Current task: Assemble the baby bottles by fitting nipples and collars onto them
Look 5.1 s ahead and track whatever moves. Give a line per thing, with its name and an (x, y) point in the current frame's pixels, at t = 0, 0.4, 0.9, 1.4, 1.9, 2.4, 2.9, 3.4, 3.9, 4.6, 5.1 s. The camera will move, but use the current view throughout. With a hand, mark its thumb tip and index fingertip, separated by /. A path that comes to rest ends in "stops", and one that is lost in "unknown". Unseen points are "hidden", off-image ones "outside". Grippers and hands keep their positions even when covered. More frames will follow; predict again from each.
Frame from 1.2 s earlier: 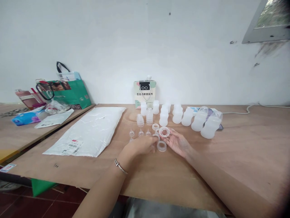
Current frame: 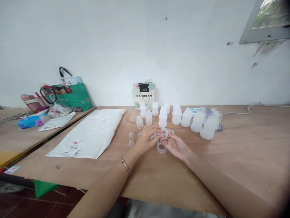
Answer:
translucent collar ring: (164, 133) (162, 133) (162, 138) (163, 136) (163, 139) (163, 138) (163, 137) (173, 130) (171, 129) (169, 127) (167, 130)
clear silicone nipple: (161, 133) (161, 134) (162, 139) (163, 137) (163, 139) (163, 139) (163, 137) (173, 129) (171, 128) stops
frosted baby bottle: (163, 120) (163, 120) (163, 120) (163, 120) (163, 120) (163, 120) (163, 120) (163, 118) (166, 116) (161, 140) (159, 141)
left hand: (163, 137)/(163, 133) (165, 141)/(163, 132) (169, 145)/(165, 135) (167, 139)/(162, 132) (167, 141)/(162, 136) (167, 143)/(164, 134) (162, 135)/(165, 132) (165, 121)/(160, 115) (170, 119)/(163, 113) (163, 136)/(164, 132) (162, 136)/(161, 135)
right hand: (166, 131)/(165, 130) (166, 133)/(165, 131) (163, 139)/(162, 136) (163, 139)/(161, 135) (162, 141)/(162, 138) (163, 135)/(160, 136) (160, 138)/(159, 133) (170, 130)/(171, 126) (177, 125)/(172, 121) (173, 129)/(172, 123) (171, 133)/(171, 124)

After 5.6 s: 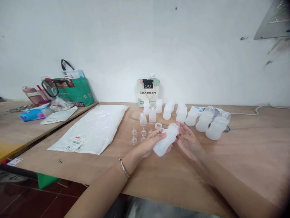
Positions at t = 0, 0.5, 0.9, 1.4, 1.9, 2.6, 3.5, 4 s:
translucent collar ring: (174, 128) (176, 130) (165, 120) (168, 121) (175, 128) (175, 129) (169, 133) (166, 134)
clear silicone nipple: (177, 125) (179, 127) (166, 116) (169, 117) (177, 125) (177, 126) (168, 127) (165, 128)
frosted baby bottle: (165, 141) (167, 140) (160, 132) (163, 134) (168, 142) (171, 145) (174, 150) (172, 151)
clear bottle cap: (153, 111) (153, 111) (153, 111) (153, 111) (153, 111) (153, 111) (153, 111) (162, 124)
left hand: (167, 132)/(171, 135) (173, 139)/(169, 134) (163, 129)/(160, 126) (164, 129)/(162, 126) (174, 142)/(168, 135) (178, 148)/(170, 139) (144, 115)/(143, 112) (163, 124)/(163, 118)
right hand: (181, 127)/(178, 123) (177, 128)/(175, 125) (188, 124)/(180, 120) (183, 126)/(176, 120) (179, 128)/(173, 126) (176, 131)/(168, 126) (168, 136)/(167, 137) (163, 143)/(164, 139)

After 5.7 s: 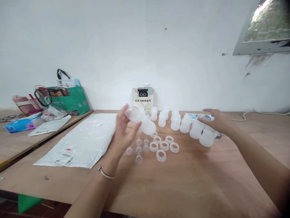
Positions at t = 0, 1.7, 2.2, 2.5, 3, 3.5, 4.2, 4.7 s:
translucent collar ring: (138, 116) (128, 118) stops
frosted baby bottle: (146, 124) (130, 124) stops
pair of capped baby bottles: (204, 131) (230, 143) (228, 143) (225, 141) (175, 142) (111, 128) (114, 135) (118, 133)
right hand: (199, 117)/(203, 111) (224, 130)/(228, 125) (222, 129)/(226, 124) (220, 129)/(224, 124) (174, 128)/(173, 119) (112, 116)/(116, 117) (113, 118)/(115, 122) (138, 111)/(135, 114)

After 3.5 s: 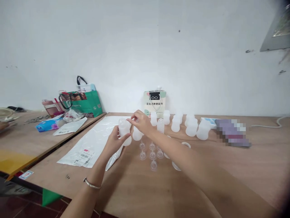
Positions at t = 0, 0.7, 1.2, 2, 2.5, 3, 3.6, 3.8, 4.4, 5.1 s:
pair of capped baby bottles: (126, 131) (128, 138) (132, 136) stops
translucent collar ring: (177, 165) (177, 165) (177, 165) (177, 162) (182, 140) (184, 145) (182, 144) (184, 146) (182, 144) (184, 152)
clear silicone nipple: (154, 165) (154, 165) (154, 165) (153, 160) (175, 140) (182, 147) (184, 149) (183, 147) (181, 145) (184, 153)
left hand: (129, 133)/(125, 127) (132, 143)/(127, 135) (130, 140)/(122, 131) (154, 165)/(160, 163) (182, 137)/(187, 132) (187, 149)/(191, 145) (182, 147)/(186, 142) (184, 151)/(188, 146) (185, 152)/(186, 145) (192, 160)/(189, 149)
right hand: (128, 119)/(131, 120) (127, 121)/(129, 125) (154, 114)/(151, 118) (179, 168)/(178, 164) (188, 139)/(183, 137) (187, 145)/(184, 141) (186, 147)/(183, 143) (187, 147)/(185, 143) (187, 148)/(186, 144) (186, 156)/(183, 150)

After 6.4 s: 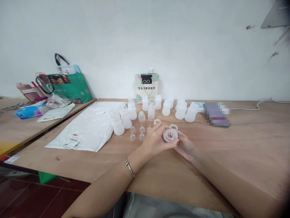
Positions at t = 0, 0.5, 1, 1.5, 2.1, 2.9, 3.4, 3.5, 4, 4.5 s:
translucent collar ring: (170, 135) (168, 131) (168, 130) (174, 126) (181, 125) (165, 124) (165, 124) (164, 123) (161, 119) (164, 122)
clear silicone nipple: (170, 136) (168, 131) (168, 130) (174, 126) (181, 123) (166, 122) (166, 121) (165, 120) (158, 117) (160, 120)
frosted baby bottle: (191, 113) (191, 113) (191, 113) (191, 113) (191, 113) (191, 113) (193, 113) (201, 112) (173, 128) (178, 130)
left hand: (176, 140)/(172, 131) (173, 137)/(171, 126) (171, 135)/(170, 126) (166, 125)/(163, 116) (153, 114)/(155, 109) (169, 128)/(164, 117) (169, 127)/(165, 117) (168, 125)/(164, 117) (164, 120)/(164, 116) (168, 124)/(166, 119)
right hand: (170, 135)/(169, 133) (175, 128)/(173, 129) (171, 131)/(170, 126) (177, 126)/(176, 123) (183, 122)/(182, 123) (190, 115)/(204, 110) (187, 115)/(193, 112) (189, 115)/(197, 112) (173, 136)/(176, 124) (177, 136)/(178, 125)

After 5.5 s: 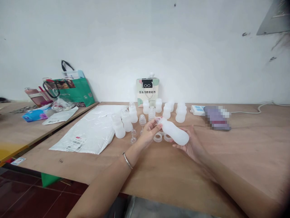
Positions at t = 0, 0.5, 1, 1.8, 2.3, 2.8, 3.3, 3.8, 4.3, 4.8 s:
translucent collar ring: (164, 124) (161, 122) (164, 125) (168, 129) (167, 128) (168, 128) (165, 129) (167, 127) (167, 129) (172, 128)
clear silicone nipple: (160, 121) (157, 119) (161, 121) (165, 124) (165, 122) (166, 123) (163, 124) (165, 122) (165, 124) (171, 122)
frosted baby bottle: (176, 133) (174, 131) (174, 136) (175, 144) (175, 144) (177, 144) (176, 143) (180, 143) (176, 146) (178, 144)
clear bottle cap: (152, 110) (152, 110) (152, 110) (152, 110) (152, 110) (152, 110) (159, 118) (165, 122) (165, 124) (171, 122)
left hand: (163, 124)/(164, 118) (162, 123)/(162, 117) (167, 127)/(168, 121) (168, 128)/(172, 127) (153, 112)/(151, 106) (147, 116)/(147, 112) (161, 118)/(159, 113) (177, 137)/(167, 116) (174, 136)/(167, 118) (179, 138)/(173, 121)
right hand: (189, 127)/(174, 128) (186, 130)/(176, 126) (179, 135)/(178, 125) (171, 144)/(170, 145) (170, 144)/(167, 143) (171, 145)/(166, 138) (169, 146)/(166, 137) (171, 143)/(167, 137) (170, 145)/(166, 140) (173, 146)/(172, 132)

